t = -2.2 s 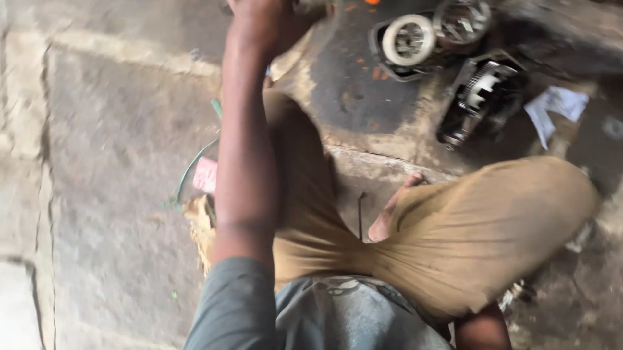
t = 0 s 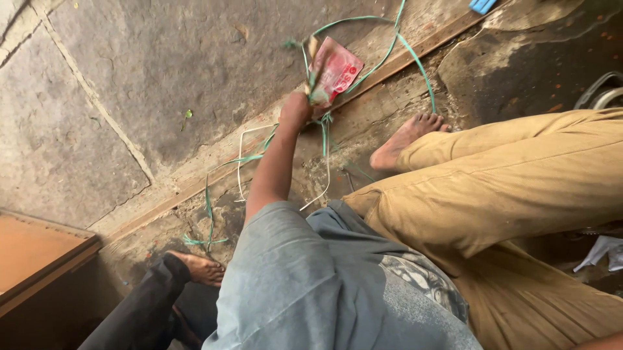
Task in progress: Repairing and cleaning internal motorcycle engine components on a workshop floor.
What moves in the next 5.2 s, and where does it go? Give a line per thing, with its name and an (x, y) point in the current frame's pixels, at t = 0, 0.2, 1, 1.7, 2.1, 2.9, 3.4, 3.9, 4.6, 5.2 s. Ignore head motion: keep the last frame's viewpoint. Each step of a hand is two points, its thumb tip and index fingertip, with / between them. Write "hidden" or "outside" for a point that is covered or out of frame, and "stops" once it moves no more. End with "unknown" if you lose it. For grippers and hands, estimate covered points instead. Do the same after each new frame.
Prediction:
cardboard scrap tangled with green twine: (312, 70) (280, 17) (321, 108) (286, 138) hidden hidden hidden hidden hidden hidden
green plastic strap: (417, 60) (417, 60) (417, 60) (417, 60) outside outside stops
pink plastic wrapper: (336, 68) (336, 68) (336, 68) (336, 68) (336, 68) (336, 68) (338, 55) (354, 57) (498, 10) outside
left hand: (308, 105)/(306, 103) (304, 55)/(295, 53) (332, 138)/(317, 136) (296, 111)/(293, 106) outside (327, 81)/(303, 53) (327, 65)/(324, 63) (337, 60)/(327, 55) outside outside

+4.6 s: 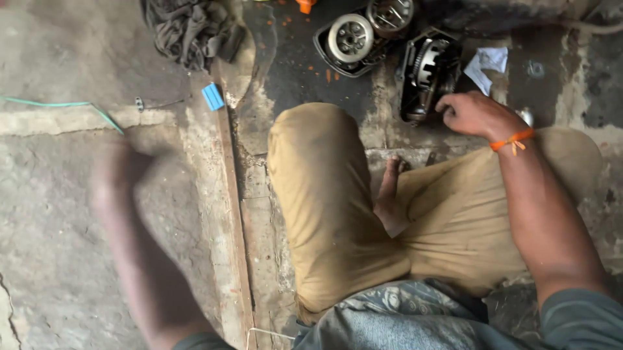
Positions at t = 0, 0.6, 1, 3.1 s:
pink plastic wrapper: (174, 158) outside hidden hidden
left hand: (177, 154)/(141, 146) (336, 65)/outside (379, 91)/(368, 57) (364, 48)/(360, 40)
right hand: (447, 115)/(439, 105) (434, 99)/(426, 88) (444, 94)/(441, 78) (387, 116)/(391, 103)

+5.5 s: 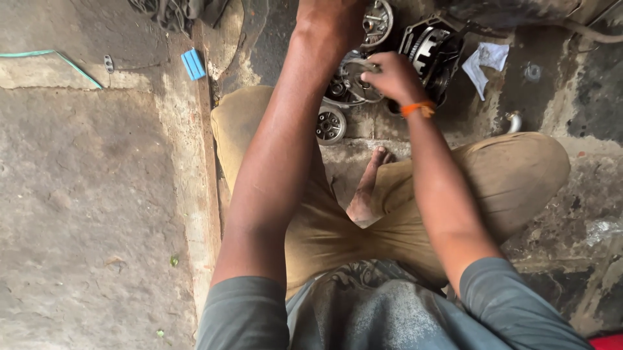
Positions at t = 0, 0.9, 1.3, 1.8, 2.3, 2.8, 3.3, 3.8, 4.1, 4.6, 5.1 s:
dark round metal engine cover: (362, 80) hidden hidden (336, 31) (375, 59) (360, 17) outside (372, 4) (381, 4) (381, 10) (381, 28)
flat metal blade with blue paint: hidden hidden (404, 196) (449, 139) (529, 36) outside outside outside outside outside outside
left hand: (349, 19)/(357, 8) (452, 39)/(443, 48) (431, 56)/(433, 74) outside (326, 21)/outside (351, 23)/outside (365, 22)/outside (375, 36)/outside (379, 31)/outside (377, 31)/outside outside
right hand: (365, 78)/(369, 69) (544, 214)/(540, 216) (419, 231)/(421, 234) (421, 246)/(424, 247) (619, 42)/outside outside outside outside outside outside outside

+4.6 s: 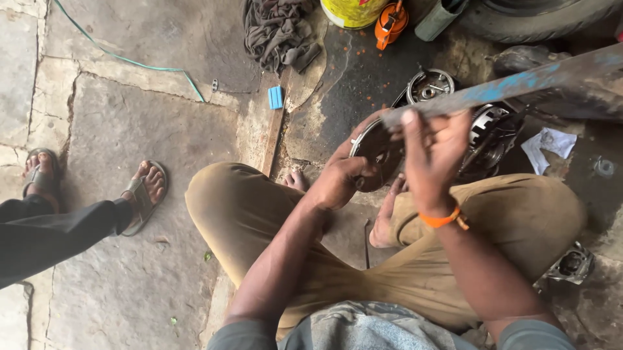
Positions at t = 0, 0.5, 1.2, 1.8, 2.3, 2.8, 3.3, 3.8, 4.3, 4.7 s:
dark round metal engine cover: (378, 154) (373, 169) (368, 165) (372, 161) (373, 150) (365, 153) (366, 151) (372, 170) stops
flat metal blade with blue paint: (508, 86) (496, 90) (486, 102) (493, 90) (484, 75) (477, 76) (467, 70) (486, 115) (492, 94) (474, 103)
left hand: (367, 172)/(387, 110) (331, 122)/(391, 120) (320, 115)/(392, 111) (319, 130)/(387, 108) (356, 149)/(388, 117) (374, 179)/(390, 116) (373, 177)/(391, 116) (368, 178)/(398, 115) (379, 175)/(397, 112) (331, 122)/(375, 100)
right hand: (397, 121)/(415, 110) (387, 130)/(405, 115) (384, 136)/(400, 121) (391, 130)/(396, 128) (399, 126)/(403, 122) (393, 131)/(399, 125) (391, 128)/(398, 120) (385, 144)/(388, 135) (394, 129)/(398, 129) (389, 131)/(393, 135)

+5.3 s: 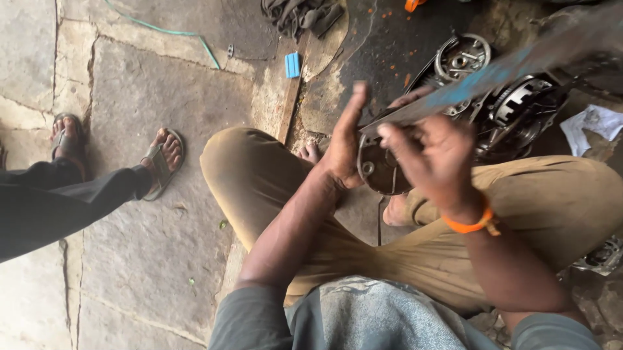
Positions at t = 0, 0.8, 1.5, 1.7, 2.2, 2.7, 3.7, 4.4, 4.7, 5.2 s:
dark round metal engine cover: (386, 160) (388, 144) (385, 149) (383, 143) (383, 142) (377, 133) (379, 131) (377, 132) (378, 133) (378, 139)
flat metal blade with blue paint: (487, 80) (483, 89) (491, 96) (483, 84) (508, 51) (517, 34) (531, 56) (527, 51) (530, 43) (528, 51)
left hand: (335, 88)/(410, 82) (382, 97)/(416, 111) (375, 89)/(413, 115) (371, 88)/(413, 115) (364, 86)/(405, 114) (362, 84)/(409, 105) (334, 85)/(400, 95) (335, 91)/(399, 100) (336, 96)/(400, 104) (337, 96)/(399, 106)
right hand: (393, 119)/(395, 110) (380, 141)/(380, 131) (382, 133)/(384, 130) (381, 131)/(385, 125) (404, 98)/(407, 92) (410, 87)/(416, 82) (400, 95)/(408, 90) (395, 100)/(400, 93) (398, 100)/(403, 94) (402, 102)/(408, 91)

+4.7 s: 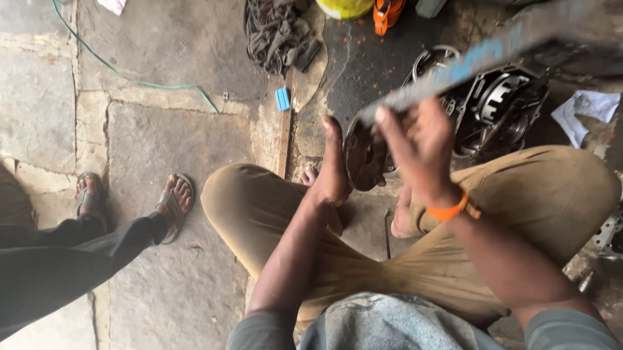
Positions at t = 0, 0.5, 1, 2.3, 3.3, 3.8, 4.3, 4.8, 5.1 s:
dark round metal engine cover: (365, 153) (366, 158) (367, 160) (372, 163) (366, 162) (327, 130) (315, 126) stops
flat metal blade with blue paint: (482, 56) (481, 64) (479, 98) (449, 113) (412, 98) (455, 79) (468, 107) (475, 90) (470, 105)
left hand: (317, 126)/(383, 121) (319, 126)/(383, 123) (310, 118)/(385, 126) (344, 113)/(392, 137) (351, 116)/(391, 146) (286, 127)/(333, 82) (275, 135)/(297, 77) (271, 131)/(307, 82) (269, 131)/(313, 85)
right hand: (372, 124)/(377, 117) (375, 125)/(381, 114) (374, 128)/(376, 127) (361, 163)/(362, 158) (356, 178)/(356, 169) (373, 144)/(376, 140) (369, 148)/(369, 139) (372, 139)/(375, 130) (373, 142)/(374, 134)

